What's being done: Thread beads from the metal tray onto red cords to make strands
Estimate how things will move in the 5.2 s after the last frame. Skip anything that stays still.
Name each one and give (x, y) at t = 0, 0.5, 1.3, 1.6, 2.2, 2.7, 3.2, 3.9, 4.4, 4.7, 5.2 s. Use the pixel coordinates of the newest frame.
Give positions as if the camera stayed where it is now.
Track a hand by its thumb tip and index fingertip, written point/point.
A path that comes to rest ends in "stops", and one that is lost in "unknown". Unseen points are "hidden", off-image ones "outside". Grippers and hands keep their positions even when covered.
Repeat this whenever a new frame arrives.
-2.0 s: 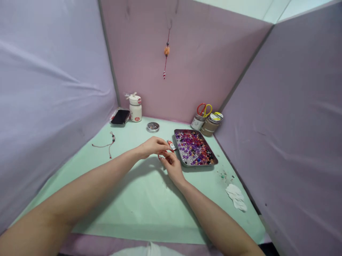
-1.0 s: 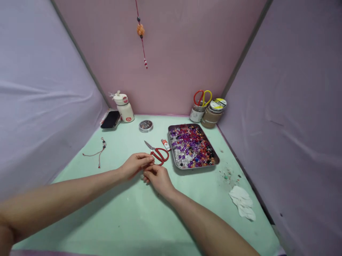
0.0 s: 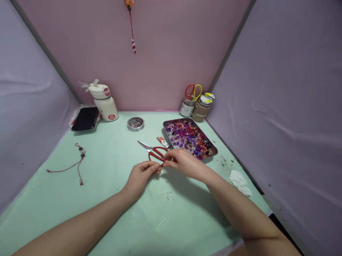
right hand: (164, 165)/(164, 165) (160, 164)/(159, 166) (182, 132)/(179, 132) (179, 136)/(171, 134) (192, 145)/(184, 149) (184, 135)/(181, 137) (181, 140)/(179, 141) (178, 141)/(177, 143) (182, 136)/(178, 136) (163, 157)/(162, 155) (161, 160)/(162, 157)

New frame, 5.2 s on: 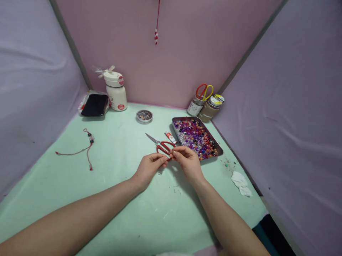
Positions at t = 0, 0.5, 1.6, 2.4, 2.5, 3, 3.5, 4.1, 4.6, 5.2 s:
right hand: (173, 152)/(174, 150) (173, 153)/(174, 151) (173, 154)/(173, 152) (170, 156)/(170, 153) (172, 155)/(172, 152) (202, 132)/(200, 134) (188, 138)/(185, 140) (188, 136)/(186, 138) (179, 149)/(178, 148) (176, 154)/(176, 152)

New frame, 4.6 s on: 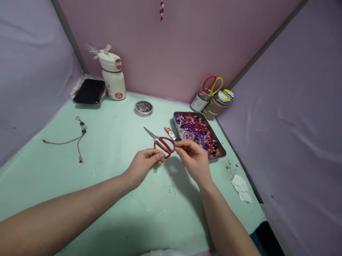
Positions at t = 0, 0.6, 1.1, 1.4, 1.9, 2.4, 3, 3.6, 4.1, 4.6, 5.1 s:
right hand: (178, 148)/(177, 147) (174, 153)/(175, 150) (173, 155)/(175, 151) (172, 155)/(175, 152) (173, 157)/(174, 154) (171, 156)/(173, 154) (167, 159)/(168, 154) (168, 157)/(167, 156) (170, 156)/(168, 158) (171, 152)/(170, 153) (171, 151)/(170, 152)

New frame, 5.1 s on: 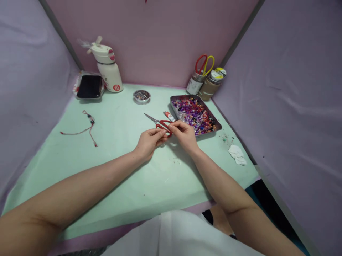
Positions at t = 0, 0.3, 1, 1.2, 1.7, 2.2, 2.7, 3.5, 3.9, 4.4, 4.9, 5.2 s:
thin red cord with small beads: (166, 133) (165, 136) (165, 134) (166, 134) (166, 134) (165, 132) (162, 128) stops
left hand: (167, 130)/(167, 132) (166, 130)/(165, 134) (168, 129)/(167, 133) (169, 129)/(167, 133) (167, 129)/(165, 131) (167, 128)/(165, 131) (162, 125)/(162, 128) stops
right hand: (170, 126)/(169, 128) (188, 115)/(187, 116) (184, 113)/(180, 115) (184, 114)/(180, 115) (182, 117)/(179, 118) (179, 107)/(174, 106) (165, 114)/(163, 111) (163, 116)/(161, 114) stops

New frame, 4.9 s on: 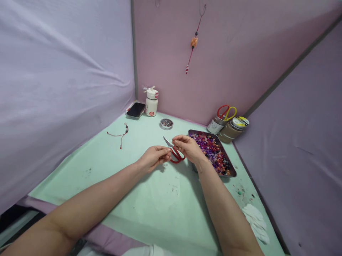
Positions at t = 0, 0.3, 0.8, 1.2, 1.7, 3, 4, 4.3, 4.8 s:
thin red cord with small beads: (170, 151) (171, 151) (171, 151) (170, 151) (170, 151) (166, 145) stops
left hand: (172, 149)/(171, 152) (172, 149)/(170, 152) (172, 149)/(171, 152) (172, 149)/(171, 152) (172, 149)/(171, 152) (165, 140)/(165, 142) (166, 143)/(167, 145) stops

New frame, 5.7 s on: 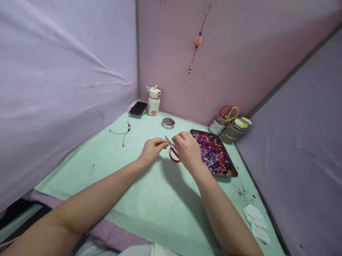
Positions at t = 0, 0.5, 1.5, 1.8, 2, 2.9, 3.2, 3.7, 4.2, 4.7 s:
thin red cord with small beads: (168, 145) (169, 145) (172, 157) (170, 154) (170, 154) (168, 152) (167, 150) (167, 145) stops
left hand: (168, 144)/(170, 144) (168, 144)/(170, 144) (172, 158)/(171, 162) (171, 155)/(170, 158) (171, 154)/(170, 158) (169, 152)/(168, 153) (168, 148)/(166, 150) (167, 140)/(164, 142) (168, 141)/(166, 139) (169, 143)/(167, 142)
right hand: (174, 140)/(173, 142) (174, 141)/(173, 143) (175, 157)/(172, 153) (177, 156)/(172, 151) (177, 153)/(173, 151) (172, 152)/(172, 154) (173, 150)/(172, 152) (175, 149)/(174, 152) (172, 144)/(171, 146) (169, 144)/(170, 147)

